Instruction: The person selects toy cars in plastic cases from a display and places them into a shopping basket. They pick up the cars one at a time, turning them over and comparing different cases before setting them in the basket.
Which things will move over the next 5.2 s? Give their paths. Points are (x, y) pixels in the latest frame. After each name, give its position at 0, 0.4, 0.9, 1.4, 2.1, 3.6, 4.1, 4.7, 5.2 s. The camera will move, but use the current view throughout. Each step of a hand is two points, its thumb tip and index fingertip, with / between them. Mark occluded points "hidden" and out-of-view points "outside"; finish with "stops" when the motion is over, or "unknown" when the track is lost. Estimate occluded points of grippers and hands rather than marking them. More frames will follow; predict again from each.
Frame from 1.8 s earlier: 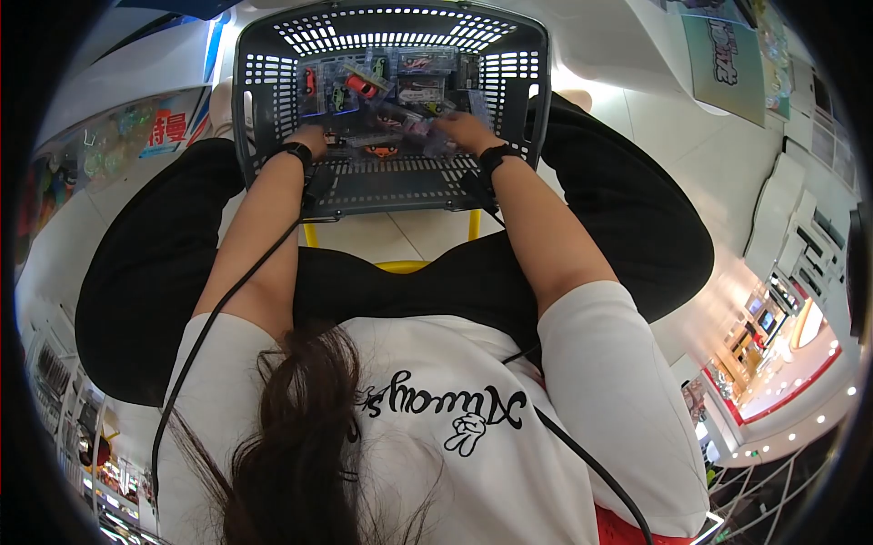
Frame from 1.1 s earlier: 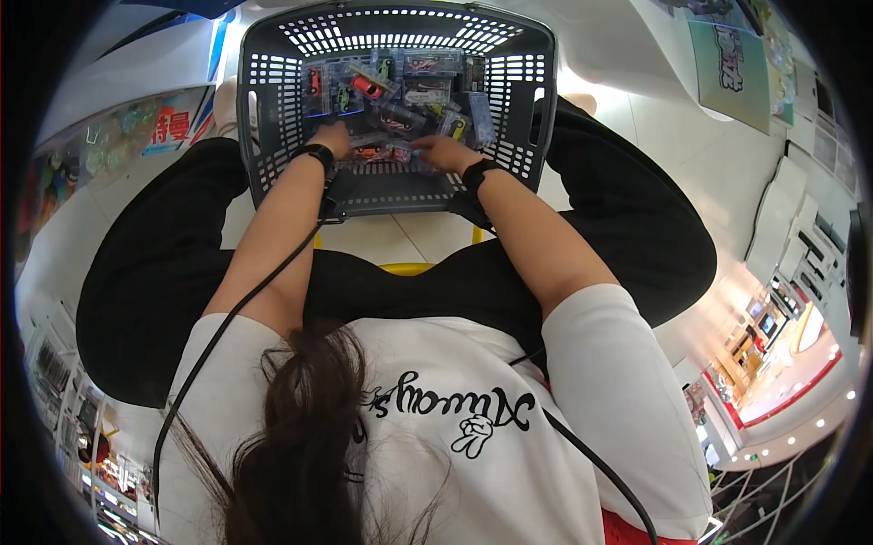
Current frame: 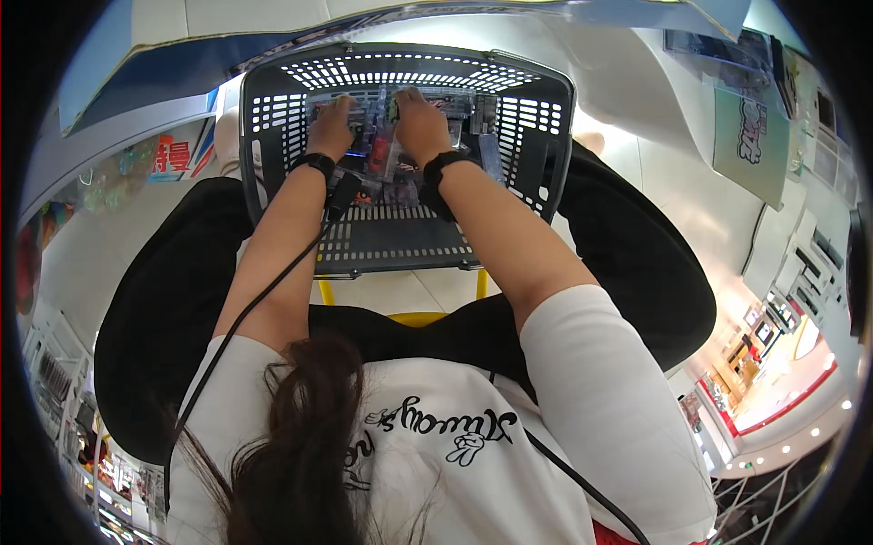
green toy car in clear case: hidden hidden hidden (329, 162) (511, 544) outside (428, 543) outside outside
green toy car in clear case: (394, 106) (404, 113) (423, 126) (456, 149) (638, 397) (712, 384) (661, 419) (635, 390) (625, 371)
left hand: (342, 126)/(354, 99) (351, 135)/(356, 112) (350, 137)/(355, 119) (328, 139)/(336, 95) unknown
right hand: (403, 119)/(399, 96) (400, 113)/(400, 91) (402, 123)/(403, 98) (506, 150)/(499, 102) (783, 391)/(769, 304) (839, 387)/(848, 300) (788, 446)/(800, 372) (765, 390)/(773, 334) (749, 358)/(749, 305)

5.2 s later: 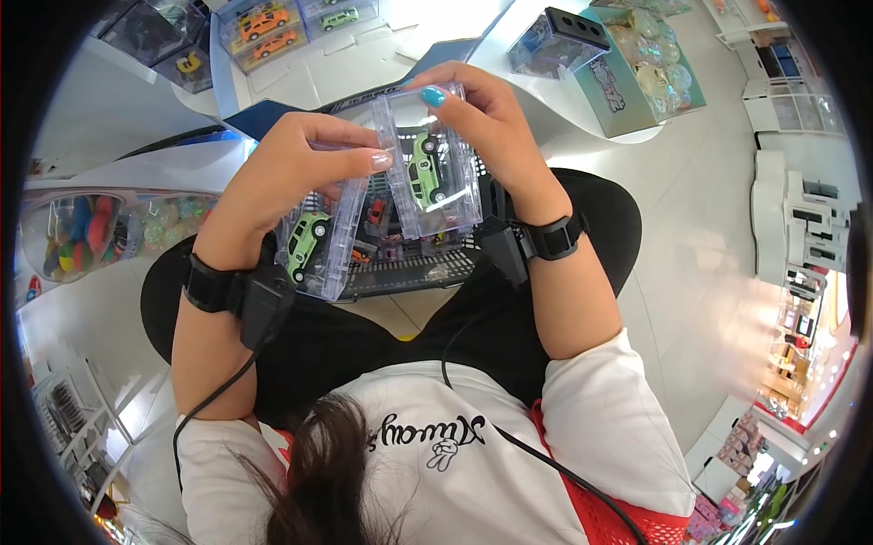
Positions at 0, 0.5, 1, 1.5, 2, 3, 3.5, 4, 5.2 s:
green toy car in clear case: (321, 232) (309, 163) (342, 125) (349, 127) (397, 133) (363, 91) (353, 72) (356, 76) (342, 71)
green toy car in clear case: (428, 163) (446, 51) (465, 33) (415, 47) (440, 42) (428, 55) (419, 55) (428, 54) (409, 62)
left hand: (382, 160)/(378, 158) (278, 74)/(308, 86) (291, 91)/(312, 87) (315, 72)/(361, 82) (356, 75)/(409, 92) (408, 138)/(351, 59) (396, 125)/(342, 37) (399, 128)/(345, 37) (384, 138)/(329, 29)
right hand: (434, 105)/(411, 94) (503, 60)/(461, 62) (503, 58)/(458, 46) (414, 85)/(448, 35) (497, 43)/outside (430, 83)/(467, 29) (420, 84)/(451, 37) (430, 81)/(459, 34) (408, 102)/(437, 43)

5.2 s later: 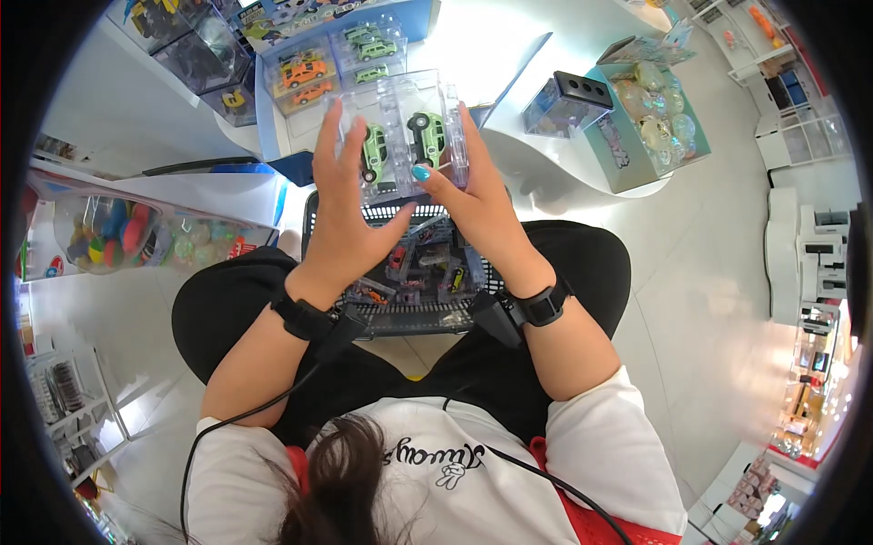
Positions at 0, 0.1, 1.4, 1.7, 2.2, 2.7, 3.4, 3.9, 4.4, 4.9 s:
green toy car in clear case: (374, 143) (381, 123) hidden hidden hidden hidden hidden hidden hidden hidden
green toy car in clear case: (428, 134) (446, 124) hidden hidden hidden hidden hidden hidden hidden hidden
yellow toy car in clear case: (457, 278) (457, 278) (457, 278) (457, 278) (457, 278) (457, 278) (457, 278) (457, 278) (425, 258) (394, 238)
left hand: (406, 199)/(364, 111) (394, 172)/(321, 80) (170, 105)/(189, 92) (180, 101)/(199, 88) (202, 108)/(217, 91) (252, 175)/(258, 138) (279, 235)/(293, 208) (304, 249)/(319, 222) (317, 255)/(327, 231) (352, 269)/(352, 230)
right hand: (427, 170)/(452, 115) (437, 155)/(439, 125) (397, 60)/(380, 36) (397, 57)/(381, 24) (394, 244)/(379, 226) (450, 288)/(451, 283) (472, 267)/(476, 265) (462, 280)/(478, 267) (443, 273)/(442, 259) (408, 226)/(408, 233)

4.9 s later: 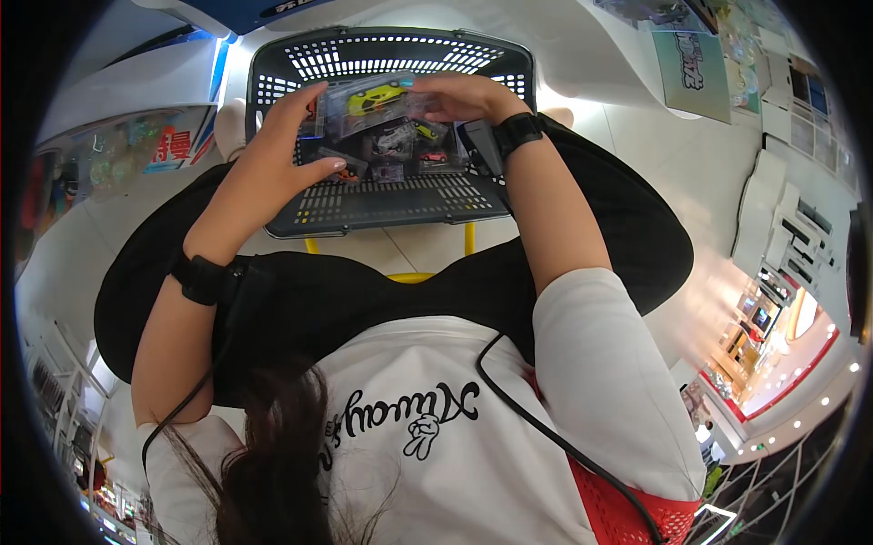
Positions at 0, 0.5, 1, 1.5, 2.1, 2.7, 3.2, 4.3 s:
yellow toy car in clear case: (371, 101) (346, 104) (397, 106) (445, 78) outside outside outside outside
yellow toy car in clear case: (427, 131) (427, 131) hidden hidden outside outside outside outside
left hand: (326, 157)/(327, 93) (306, 134)/(313, 79) (339, 104)/(356, 107) (372, 188)/(423, 78) unknown
right hand: (407, 86)/(403, 96) (420, 97)/(402, 99) (431, 138)/(435, 125) (464, 145)/(455, 145) outside outside outside outside

